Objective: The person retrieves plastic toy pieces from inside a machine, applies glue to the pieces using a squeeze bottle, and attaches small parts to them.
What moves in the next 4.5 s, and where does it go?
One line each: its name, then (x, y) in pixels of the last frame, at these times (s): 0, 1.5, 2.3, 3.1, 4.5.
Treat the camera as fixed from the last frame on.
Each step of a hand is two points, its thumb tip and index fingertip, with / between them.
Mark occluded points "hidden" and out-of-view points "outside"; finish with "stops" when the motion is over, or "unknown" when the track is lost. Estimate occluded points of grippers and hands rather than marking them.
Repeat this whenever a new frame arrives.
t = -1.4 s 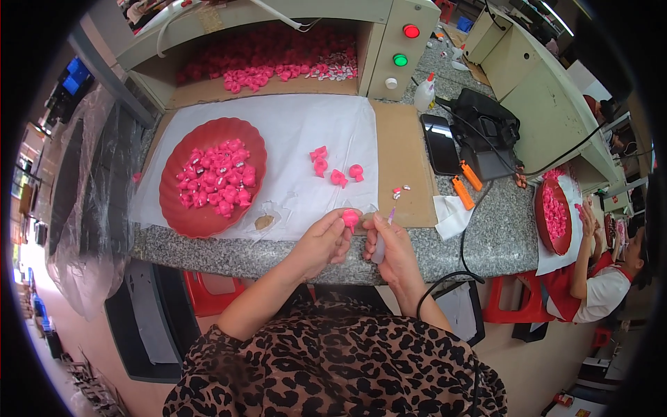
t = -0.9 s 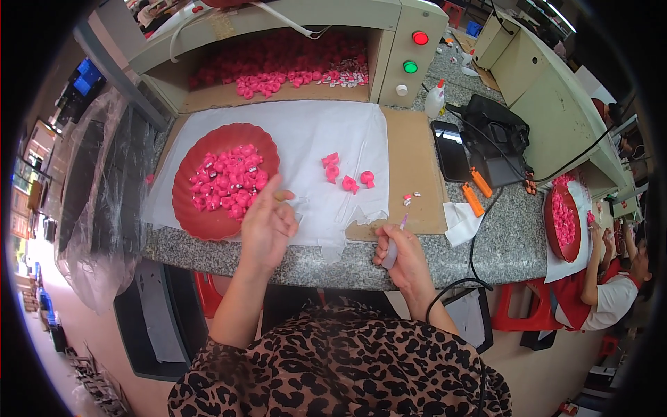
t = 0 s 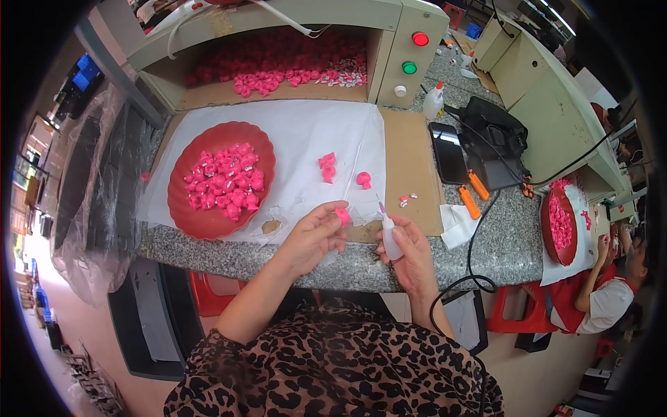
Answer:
pink plastic toy figure: (342, 216) (346, 223) (346, 223) (346, 231) (347, 232)
left hand: (344, 220)/(349, 208) (348, 233)/(350, 220) (348, 233)/(349, 221) (343, 234)/(356, 224) (345, 234)/(357, 225)
right hand: (398, 230)/(389, 225) (385, 245)/(395, 237) (391, 240)/(399, 233) (391, 232)/(396, 225) (388, 238)/(398, 231)

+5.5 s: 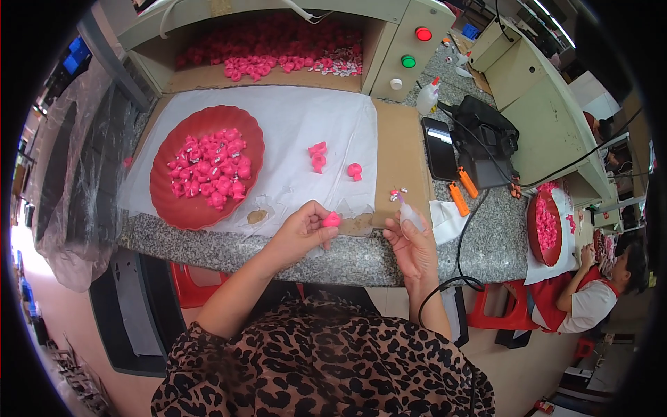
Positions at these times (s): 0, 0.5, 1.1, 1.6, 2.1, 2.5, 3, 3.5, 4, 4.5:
small translucent glue squeeze bottle: (411, 217) (412, 203) (383, 223) (377, 226) (371, 240) (395, 238) (358, 254) (376, 233) (371, 237) (369, 244)
pink plastic toy figure: (331, 221) (339, 219) (341, 225) (342, 226) (341, 225) (323, 213) (314, 213) (340, 229) (343, 231) (346, 228)
tiny pink and white toy part: (393, 198) (392, 198) (358, 220) (352, 225) hidden hidden hidden (350, 227) (348, 230) hidden
left hand: (336, 231)/(333, 224) (338, 226)/(334, 223) (344, 231)/(344, 220) (346, 233)/(346, 222) (344, 230)/(344, 221) (325, 216)/(325, 207) (316, 217)/(315, 207) (342, 234)/(342, 225) (343, 236)/(345, 226) (346, 234)/(351, 220)
right hand: (407, 222)/(409, 211) (401, 202)/(406, 205) (364, 225)/(364, 224) (356, 228)/(357, 229) (360, 223)/(358, 224) (373, 240)/(376, 237) (348, 257)/(354, 251) (356, 230)/(358, 229) stops

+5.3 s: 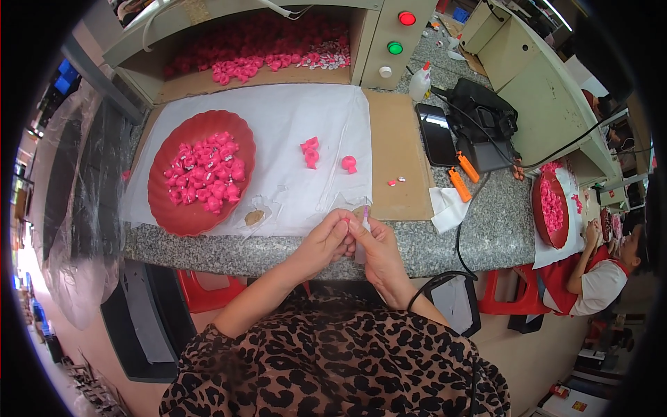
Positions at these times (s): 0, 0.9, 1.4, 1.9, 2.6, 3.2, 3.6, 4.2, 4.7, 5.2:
small translucent glue squeeze bottle: (362, 242) (366, 241) (370, 241) (371, 235) (397, 203) (389, 223) (384, 223) (382, 224) (380, 226) (380, 229)
pink plastic toy figure: (347, 222) (345, 218) (223, 181) hidden hidden hidden hidden hidden hidden hidden
pink plastic toy figure: (311, 160) (311, 160) (311, 160) (313, 159) (328, 201) (327, 214) stops
left hand: (347, 223)/(358, 226) (346, 223)/(354, 226) (229, 190)/(248, 176) (313, 160)/(295, 169) (333, 208)/(329, 196) (324, 210)/(336, 210) stops
right hand: (356, 222)/(348, 228) (365, 216)/(356, 225) (369, 217)/(360, 226) (379, 220)/(364, 218) (400, 205)/(400, 194) (378, 228)/(390, 214) (373, 230)/(386, 216) (371, 228)/(386, 214) (369, 232)/(383, 217) (369, 234)/(383, 221)

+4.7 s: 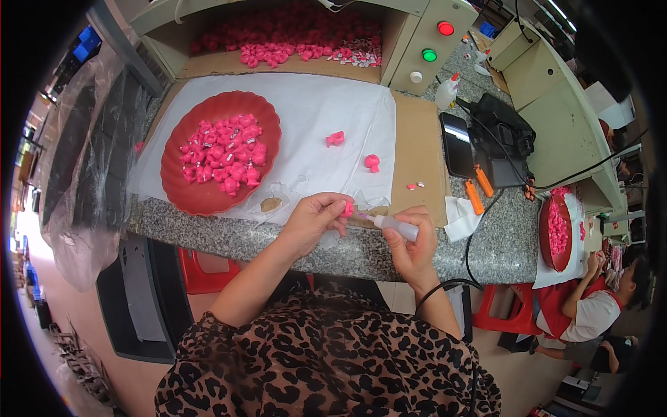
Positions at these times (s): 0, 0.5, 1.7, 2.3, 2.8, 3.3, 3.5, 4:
left hand: (343, 204)/(354, 205) (344, 204)/(354, 205) (341, 207)/(351, 208) (338, 217)/(335, 203) stops

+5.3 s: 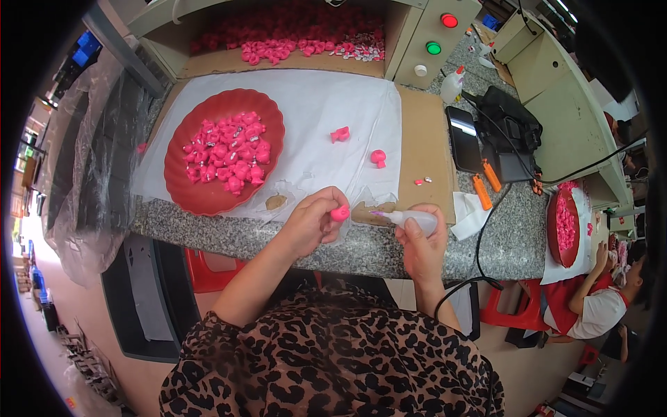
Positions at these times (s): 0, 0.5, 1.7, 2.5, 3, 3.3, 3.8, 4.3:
small translucent glue squeeze bottle: (416, 221) (404, 228) (410, 220) (423, 211) (441, 203) (444, 184) (440, 172) (406, 215)
pink plastic toy figure: (340, 214) (341, 217) (346, 214) (344, 213) (359, 204) (362, 205) (364, 208) (366, 213)
tiny white and pink toy part: (428, 179) (428, 179) (428, 179) (428, 179) (428, 179) (428, 179) (406, 195) (377, 215)
left hand: (337, 207)/(344, 210) (339, 210)/(345, 213) (339, 196)/(350, 221) (338, 201)/(344, 218) (360, 213)/(358, 205) (366, 218)/(365, 200) (365, 216)/(366, 202) (369, 220)/(368, 208)
right hand: (410, 222)/(418, 212) (392, 232)/(404, 220) (402, 220)/(411, 211) (417, 218)/(420, 203) (448, 193)/(441, 194) (433, 181)/(437, 192) (426, 175)/(432, 180) (385, 215)/(385, 216)

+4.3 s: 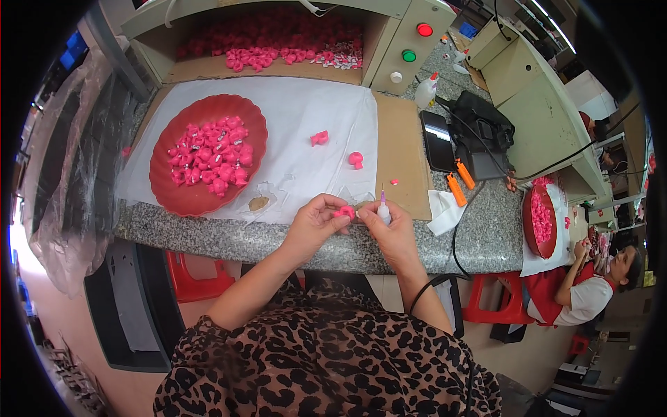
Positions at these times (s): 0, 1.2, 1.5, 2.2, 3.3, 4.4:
small translucent glue squeeze bottle: (384, 213) (369, 217) (372, 223) (369, 222) (371, 226) (371, 229)
left hand: (348, 218)/(347, 207) (347, 222)/(347, 210) (353, 224)/(362, 210) (353, 217)/(362, 216) (360, 215)/(366, 218) (357, 219)/(359, 213)

